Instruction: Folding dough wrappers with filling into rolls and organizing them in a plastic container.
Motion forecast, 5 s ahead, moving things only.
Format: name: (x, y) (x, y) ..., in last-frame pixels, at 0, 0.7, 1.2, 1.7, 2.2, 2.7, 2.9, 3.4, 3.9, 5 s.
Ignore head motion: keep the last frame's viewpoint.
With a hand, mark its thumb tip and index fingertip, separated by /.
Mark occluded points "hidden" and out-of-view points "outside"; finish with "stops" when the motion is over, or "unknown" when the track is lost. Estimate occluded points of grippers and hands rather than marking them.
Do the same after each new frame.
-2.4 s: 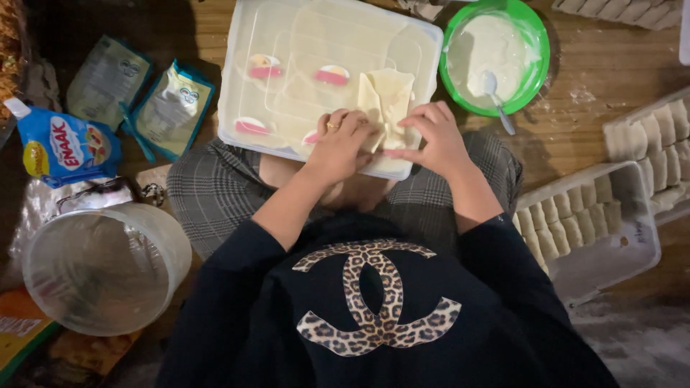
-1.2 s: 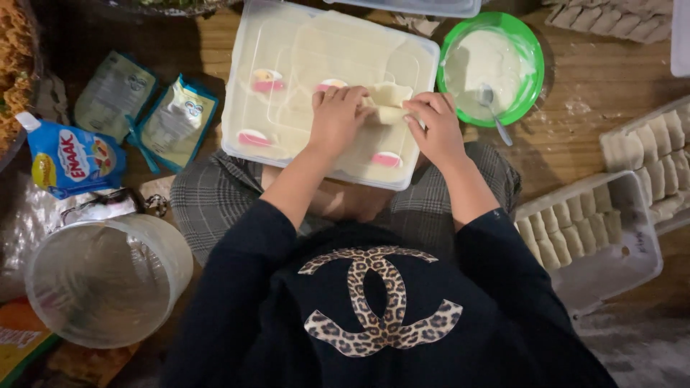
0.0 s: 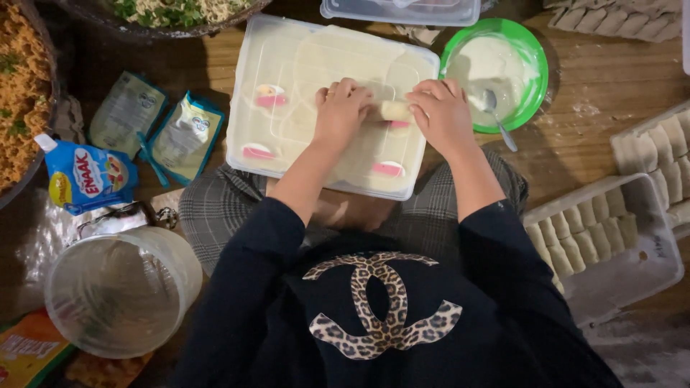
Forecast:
filled dough wrapper roll: (396, 110) (406, 133) (395, 125) (505, 170) (630, 313) (566, 299) stops
clear rectangular plastic lid: (332, 106) (332, 106) (332, 106) (332, 106) (332, 106) (332, 106) (332, 106) (330, 99) (408, 75) outside
plastic tray of wrappers with egg and sausage: (332, 109) (332, 109) (332, 109) (332, 109) (332, 109) (332, 109) (332, 109) (323, 101) (319, 101) (293, 101)
left hand: (368, 110)/(369, 102) (370, 103)/(416, 119) (332, 97)/(407, 96) (436, 170)/(465, 192) (385, 180)/(395, 175) (298, 146)/(305, 140) (218, 76)/(231, 71) (207, 70)/(231, 108) (187, 61)/(230, 85) (203, 56)/(225, 73)
right hand: (413, 108)/(411, 104) (411, 110)/(408, 91) (380, 180)/(401, 101) (497, 178)/(488, 147) (589, 302)/(589, 306) (558, 297)/(558, 305) (571, 308)/(582, 301) (412, 156)/(428, 139) (505, 124)/(497, 118) outside

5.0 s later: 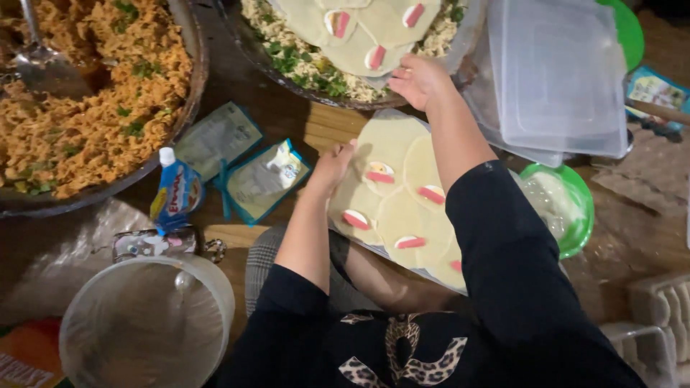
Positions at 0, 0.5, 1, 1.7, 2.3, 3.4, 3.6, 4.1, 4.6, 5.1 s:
plastic tray of wrappers with egg and sausage: (361, 22) (365, 3) (390, 30) (473, 143) (462, 212) (436, 202) stops
metal spoon: (547, 248) (547, 248) (547, 248) hidden hidden (545, 237) (550, 226) (522, 227) (540, 226) (455, 194)
left hand: (354, 140)/(353, 153) (353, 137)/(348, 158) (349, 141)/(350, 125) (364, 182)/(368, 157) (382, 179)/(385, 171) (345, 160)/(346, 175) (345, 169)/(344, 186) (371, 183)/(364, 191) (310, 162)/(323, 170) (317, 159)/(325, 168)
right hand: (401, 59)/(407, 58) (393, 20)/(391, 17) (412, 88)/(425, 61) (494, 218)/(476, 190) (592, 265)/(542, 239) (562, 260)/(558, 258) (566, 255)/(563, 243) (538, 252)/(534, 245) (557, 254)/(555, 246) (491, 218)/(488, 213)

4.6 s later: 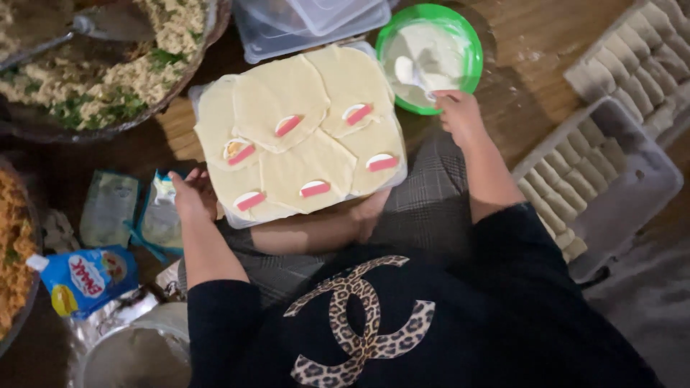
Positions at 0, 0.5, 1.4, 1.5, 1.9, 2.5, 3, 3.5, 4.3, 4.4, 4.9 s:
metal spoon: (418, 82) (277, 123) (443, 61) (439, 72) (420, 89) (380, 102) (429, 73) (411, 87) (433, 115) (436, 91) (421, 98)
left hand: (172, 175)/(199, 171) (176, 168)/(197, 168) (170, 183)/(184, 184) (168, 183)/(182, 183) (176, 180)/(189, 181) stops
right hand: (435, 101)/(433, 94) (324, 120)/(319, 117) (451, 78)/(446, 78) (444, 83)/(441, 85) (432, 101)/(428, 100) (414, 112)/(407, 108) (444, 86)/(440, 83) (424, 97)/(421, 93) (460, 126)/(455, 122) (458, 103)/(455, 99) (435, 104)/(430, 103)

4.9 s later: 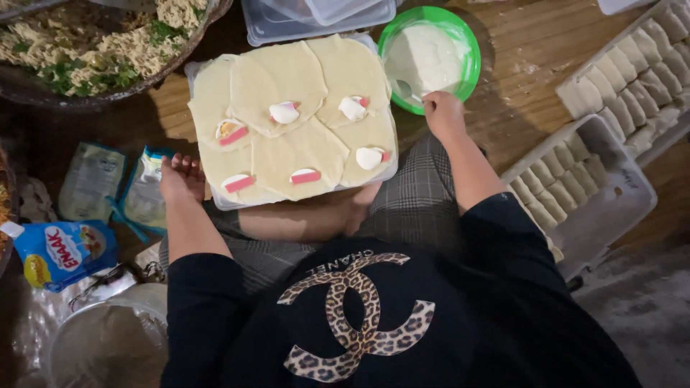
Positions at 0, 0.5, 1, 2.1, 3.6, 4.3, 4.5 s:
metal spoon: (413, 96) (417, 89) (348, 133) (406, 88) (423, 101) (239, 180) (283, 128)
right hand: (426, 104)/(422, 103) (434, 108)/(431, 104) (381, 147)/(378, 148) (427, 107)/(424, 99) (443, 109)/(440, 106) (272, 179)/(263, 176) (323, 140)/(312, 133)

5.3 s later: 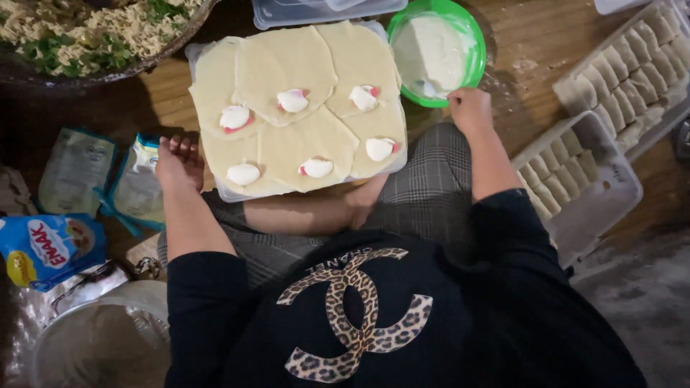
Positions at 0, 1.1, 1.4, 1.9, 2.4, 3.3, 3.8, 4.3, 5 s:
metal spoon: (437, 94) (352, 73) (241, 119) (227, 115) (278, 72) (431, 87) (385, 63) (361, 54) (425, 82)
right hand: (451, 99)/(446, 99) (385, 96)/(377, 85) (274, 119)/(264, 116) (264, 128)/(253, 122) (321, 94)/(309, 87) (446, 98)/(439, 97) (413, 91)/(405, 81) (396, 79)/(387, 71) (441, 96)/(436, 95)

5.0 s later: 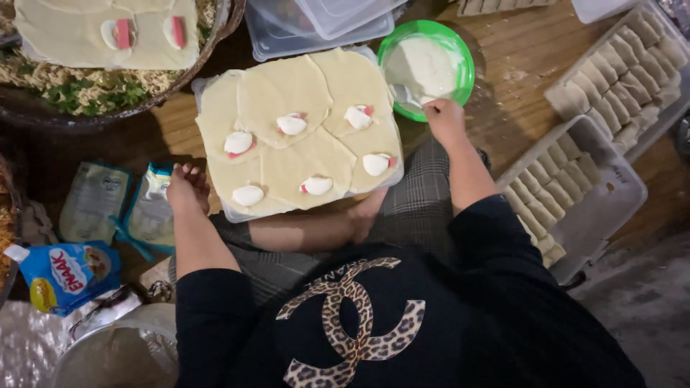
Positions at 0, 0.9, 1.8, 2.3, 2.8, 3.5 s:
metal spoon: (412, 100) (328, 179) (436, 100) (419, 107) (376, 102) (376, 100)
left hand: (178, 167)/(187, 170) (167, 172)/(181, 174) (247, 105)/(235, 95) (238, 116)/(228, 106) (236, 117)/(223, 107) (269, 145)/(253, 140)
right hand: (428, 111)/(423, 111) (362, 188)/(352, 184) (451, 111)/(455, 100) (439, 113)/(432, 111) (408, 114)/(403, 107) (402, 114)/(398, 110)

